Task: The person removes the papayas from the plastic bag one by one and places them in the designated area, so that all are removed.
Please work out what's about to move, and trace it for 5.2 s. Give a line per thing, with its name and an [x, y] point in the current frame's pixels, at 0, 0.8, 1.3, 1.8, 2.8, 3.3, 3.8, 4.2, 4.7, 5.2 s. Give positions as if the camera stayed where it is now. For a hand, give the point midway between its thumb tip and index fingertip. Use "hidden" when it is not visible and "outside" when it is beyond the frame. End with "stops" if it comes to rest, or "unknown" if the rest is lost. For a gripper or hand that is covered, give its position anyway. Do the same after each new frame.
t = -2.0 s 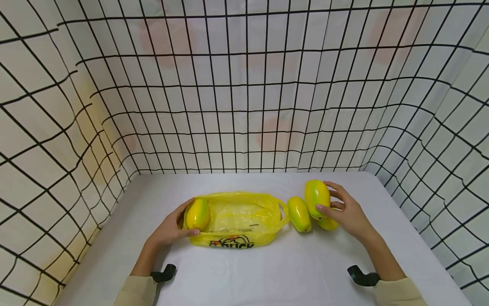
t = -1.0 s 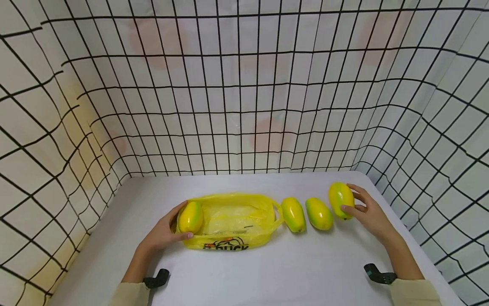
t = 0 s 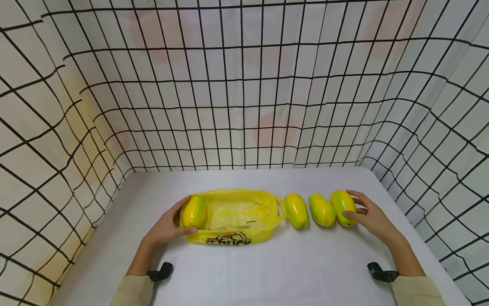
right hand: [347, 199] [345, 201] [345, 201] [348, 195] [335, 187] [311, 183] [291, 183] [275, 185] [257, 188] [245, 192]

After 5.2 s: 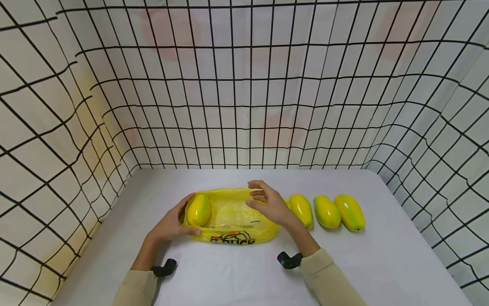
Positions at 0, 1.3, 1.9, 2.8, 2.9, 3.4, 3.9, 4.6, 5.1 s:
yellow papaya: [199, 210] [199, 210] [199, 210] [197, 209] [198, 210] [200, 209] [209, 205] [227, 201] [236, 200]
right hand: [250, 192] [222, 201] [213, 204] [204, 208] [203, 208] [206, 207] [214, 202] [232, 200] [240, 196]

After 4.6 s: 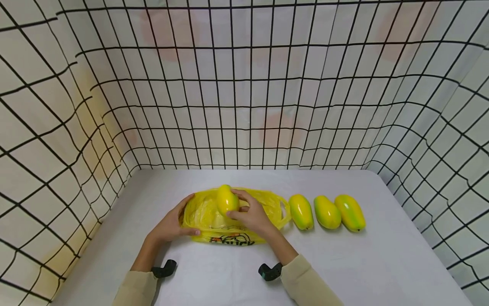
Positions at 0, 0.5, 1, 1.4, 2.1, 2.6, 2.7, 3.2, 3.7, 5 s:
yellow papaya: [227, 201] [236, 200] [247, 200] [255, 198] [278, 197] [298, 195] [301, 195] [319, 194] [334, 194] [371, 201]
right hand: [232, 200] [240, 197] [251, 198] [259, 197] [284, 195] [303, 193] [307, 193] [326, 191] [340, 192] [378, 198]

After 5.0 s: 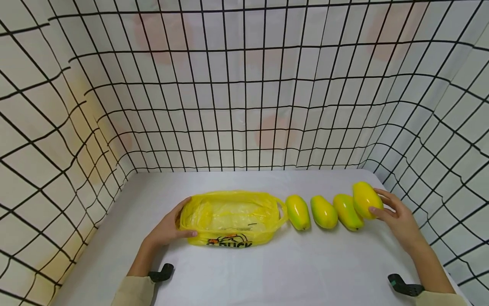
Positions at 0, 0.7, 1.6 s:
yellow papaya: [367, 200] [370, 206] [364, 212]
right hand: [374, 197] [376, 202] [370, 206]

